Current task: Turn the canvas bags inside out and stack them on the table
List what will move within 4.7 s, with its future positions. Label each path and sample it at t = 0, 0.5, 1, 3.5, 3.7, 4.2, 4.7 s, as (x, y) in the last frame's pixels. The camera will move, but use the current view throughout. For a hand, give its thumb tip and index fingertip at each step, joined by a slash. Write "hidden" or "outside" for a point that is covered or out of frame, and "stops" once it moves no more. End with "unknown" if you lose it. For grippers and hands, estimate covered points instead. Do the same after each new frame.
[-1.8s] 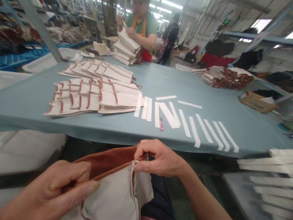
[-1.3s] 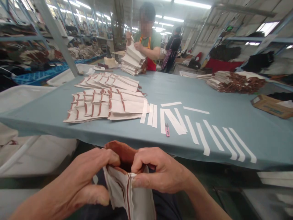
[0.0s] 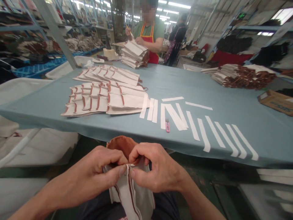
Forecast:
cream canvas bag with brown lining: (129, 182) (125, 185) (122, 188) (119, 190) (121, 190) stops
left hand: (127, 165)/(115, 181) (120, 170)/(109, 188) (115, 168)/(107, 184) (111, 181)/(117, 181) (114, 177)/(115, 185) (120, 178)/(109, 193) (119, 182)/(108, 200)
right hand: (130, 173)/(132, 170) (126, 172)/(131, 175) (120, 173)/(129, 173) (127, 176)/(125, 177) (129, 176)/(127, 179) (130, 178)/(131, 187) (123, 186)/(133, 187)

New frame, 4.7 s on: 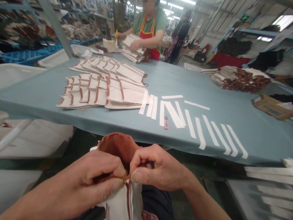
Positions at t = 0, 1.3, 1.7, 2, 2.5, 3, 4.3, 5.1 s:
cream canvas bag with brown lining: (123, 185) (123, 183) (127, 175) (138, 180) (133, 179) (131, 181) (122, 186) (124, 188)
left hand: (119, 176)/(108, 193) (103, 164)/(87, 185) (111, 158)/(118, 158) (127, 168)/(125, 173) (127, 160)/(128, 171) (133, 170)/(124, 180) (125, 166)/(119, 181) (135, 173)/(121, 180)
right hand: (124, 179)/(133, 180) (136, 175)/(147, 164) (124, 180)/(139, 167) (124, 178)/(137, 170) (127, 173)/(138, 166) (128, 180)/(141, 168) (134, 168)/(137, 169) (130, 176)/(140, 172)

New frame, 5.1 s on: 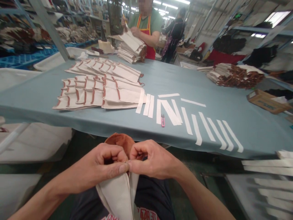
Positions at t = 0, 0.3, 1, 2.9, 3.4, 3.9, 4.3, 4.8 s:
cream canvas bag with brown lining: (119, 182) (119, 179) (114, 167) hidden hidden (94, 135) (112, 151) (112, 149)
white fabric strip: (140, 101) (140, 101) (140, 101) (140, 105) (139, 104) (128, 120) (127, 144) (126, 146)
left hand: (129, 167)/(116, 175) (124, 166)/(111, 174) (117, 150)/(118, 162) unknown
right hand: (125, 171)/(134, 168) (124, 169)/(131, 168) (122, 155)/(123, 153) (139, 97)/(142, 96) (135, 93)/(138, 93) (125, 115)/(131, 122) (127, 144)/(133, 148) (126, 133)/(124, 145)

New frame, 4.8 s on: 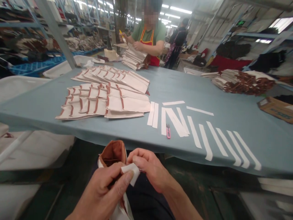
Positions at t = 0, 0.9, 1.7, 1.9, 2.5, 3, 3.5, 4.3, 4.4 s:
cream canvas bag with brown lining: (114, 174) (104, 203) (95, 202) (106, 196) (101, 202) (106, 194) (113, 193) stops
white fabric strip: (131, 173) (104, 192) outside (102, 217) (96, 209) (111, 194) (120, 187) (122, 188) (121, 189)
left hand: (132, 171)/(127, 192) (109, 168)/(99, 194) (108, 187)/(103, 197) (113, 179)/(110, 197) (112, 181)/(107, 202) (114, 174)/(106, 197) (119, 168)/(108, 190) (118, 170)/(114, 188) (119, 176)/(116, 187)
right hand: (132, 156)/(129, 167) (120, 173)/(125, 179) (110, 201)/(125, 205) (116, 195)/(125, 200) (115, 187)/(124, 196) (119, 179)/(122, 188) (121, 177)/(123, 186) (121, 177)/(128, 183) (121, 176)/(128, 182)

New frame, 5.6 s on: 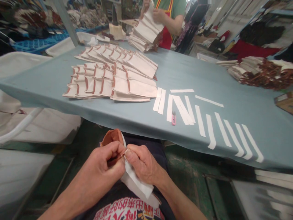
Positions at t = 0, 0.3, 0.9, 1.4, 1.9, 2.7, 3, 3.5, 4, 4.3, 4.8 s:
cream canvas bag with brown lining: (125, 167) (128, 170) (127, 176) (126, 177) (128, 179) (121, 177) (123, 179) (127, 183) (132, 181) (135, 178) (132, 177)
white fabric strip: (139, 182) (140, 178) (135, 204) (136, 194) (138, 194) (132, 180) (133, 179) (134, 184) (138, 185) (138, 189) (138, 190)
left hand: (126, 159)/(123, 167) (129, 157)/(125, 166) (123, 174)/(118, 181) (124, 170)/(123, 176) (129, 173)/(132, 183) (117, 166)/(114, 177) (118, 166)/(115, 177) (120, 166)/(117, 177) (123, 167)/(130, 174) (123, 172)/(137, 175) (130, 164)/(126, 180)
right hand: (123, 152)/(133, 165) (133, 143)/(141, 160) (117, 180)/(138, 179) (122, 177)/(135, 178) (127, 176)/(137, 180) (126, 170)/(129, 171) (127, 167)/(130, 170) (130, 172)/(133, 175) (133, 172)/(141, 175) (135, 174)/(139, 174) (137, 172)/(140, 176)

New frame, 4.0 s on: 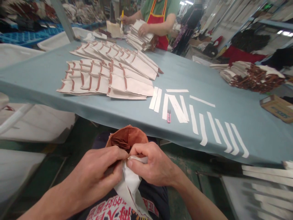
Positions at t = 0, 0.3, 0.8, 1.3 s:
white fabric strip: (132, 176) (132, 180) (132, 180) (126, 190)
left hand: (118, 161)/(125, 166) (118, 165)/(132, 167) (125, 157)/(121, 172) (125, 166)/(113, 183)
right hand: (128, 165)/(135, 168) (130, 166)/(134, 167) (132, 164)/(135, 167) (134, 160)/(137, 174)

